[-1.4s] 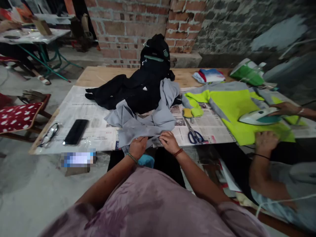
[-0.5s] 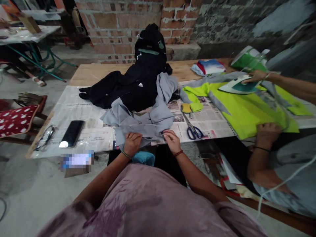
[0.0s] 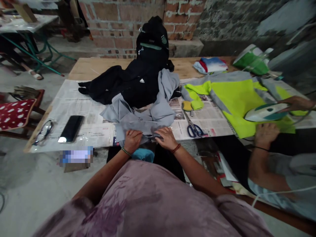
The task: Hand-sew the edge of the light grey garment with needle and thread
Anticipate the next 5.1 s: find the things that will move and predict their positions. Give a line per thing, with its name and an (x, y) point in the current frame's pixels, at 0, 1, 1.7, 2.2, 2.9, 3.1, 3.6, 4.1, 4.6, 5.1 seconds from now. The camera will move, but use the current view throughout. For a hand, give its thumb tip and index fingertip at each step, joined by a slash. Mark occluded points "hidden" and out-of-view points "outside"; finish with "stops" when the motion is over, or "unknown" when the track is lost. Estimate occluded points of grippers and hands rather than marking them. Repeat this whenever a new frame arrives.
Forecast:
left hand: (141, 135)/(143, 136) (141, 131)/(144, 128) (142, 132)/(144, 130) (142, 133)/(145, 132) (155, 133)/(154, 132) (154, 132)/(154, 133) (153, 133)/(153, 133) (154, 134)/(154, 134) (152, 132)/(153, 132) (151, 132)/(152, 132)
right hand: (156, 137)/(154, 133) (158, 134)/(157, 131) (156, 134)/(156, 134) (158, 131)/(157, 133) stops

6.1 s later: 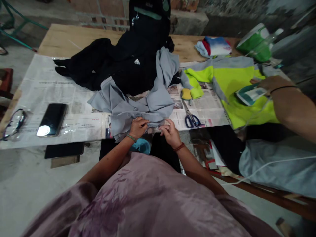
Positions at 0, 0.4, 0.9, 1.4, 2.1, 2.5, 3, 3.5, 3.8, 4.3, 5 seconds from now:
sewing needle with thread: (159, 127) (153, 128) (152, 127) (152, 127) (152, 125) (151, 127) (149, 127) (150, 128) (150, 124) (149, 124) (153, 124)
right hand: (162, 128)/(163, 119) (155, 130)/(151, 131) (155, 130)/(150, 128) (153, 129)/(151, 130) (153, 127)/(150, 127) (152, 129)/(151, 130) (150, 130)/(148, 130) (150, 128)/(153, 128) (151, 124)/(151, 125) (150, 124)/(149, 123) (153, 123)/(153, 123)

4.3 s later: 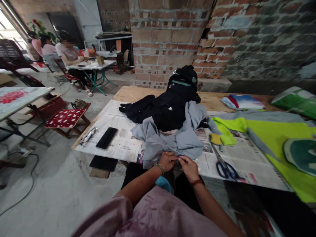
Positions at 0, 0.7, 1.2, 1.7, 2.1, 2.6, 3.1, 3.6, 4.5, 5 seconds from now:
sewing needle with thread: (178, 157) (182, 159) (185, 157) (181, 156) (181, 154) (179, 155) (180, 156) (184, 153) (230, 116) (203, 130)
right hand: (180, 158)/(178, 157) (183, 157)/(182, 158) (188, 157)/(185, 158) (182, 156)/(180, 156) (182, 154)/(183, 155) (182, 153)/(185, 153) (181, 153)/(182, 155) (189, 146)/(190, 149) (235, 115)/(231, 116) (206, 133)/(204, 131)

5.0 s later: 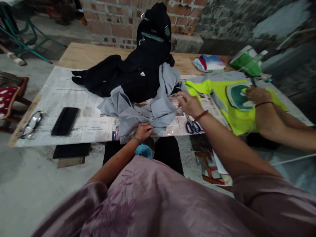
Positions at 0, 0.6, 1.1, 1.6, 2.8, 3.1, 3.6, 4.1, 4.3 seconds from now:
sewing needle with thread: (174, 95) (157, 123) (157, 123) (156, 123) (153, 126) (154, 126) (155, 125) (161, 119) (157, 132)
right hand: (177, 98)/(175, 96) (161, 126)/(157, 126) (161, 125)/(157, 127) (160, 125)/(155, 126) (154, 124)/(154, 127) (155, 126)/(155, 129) (156, 125)/(156, 127) (163, 121)/(160, 118) (158, 133)/(157, 128)

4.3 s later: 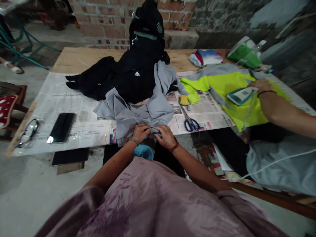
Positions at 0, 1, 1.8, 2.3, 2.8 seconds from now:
sewing needle with thread: (155, 132) (153, 127) (151, 127) (151, 122) (146, 126)
right hand: (156, 133)/(155, 128) (154, 127)/(151, 127) (152, 128)/(150, 129) (153, 123)/(152, 123) (148, 125)/(147, 126)

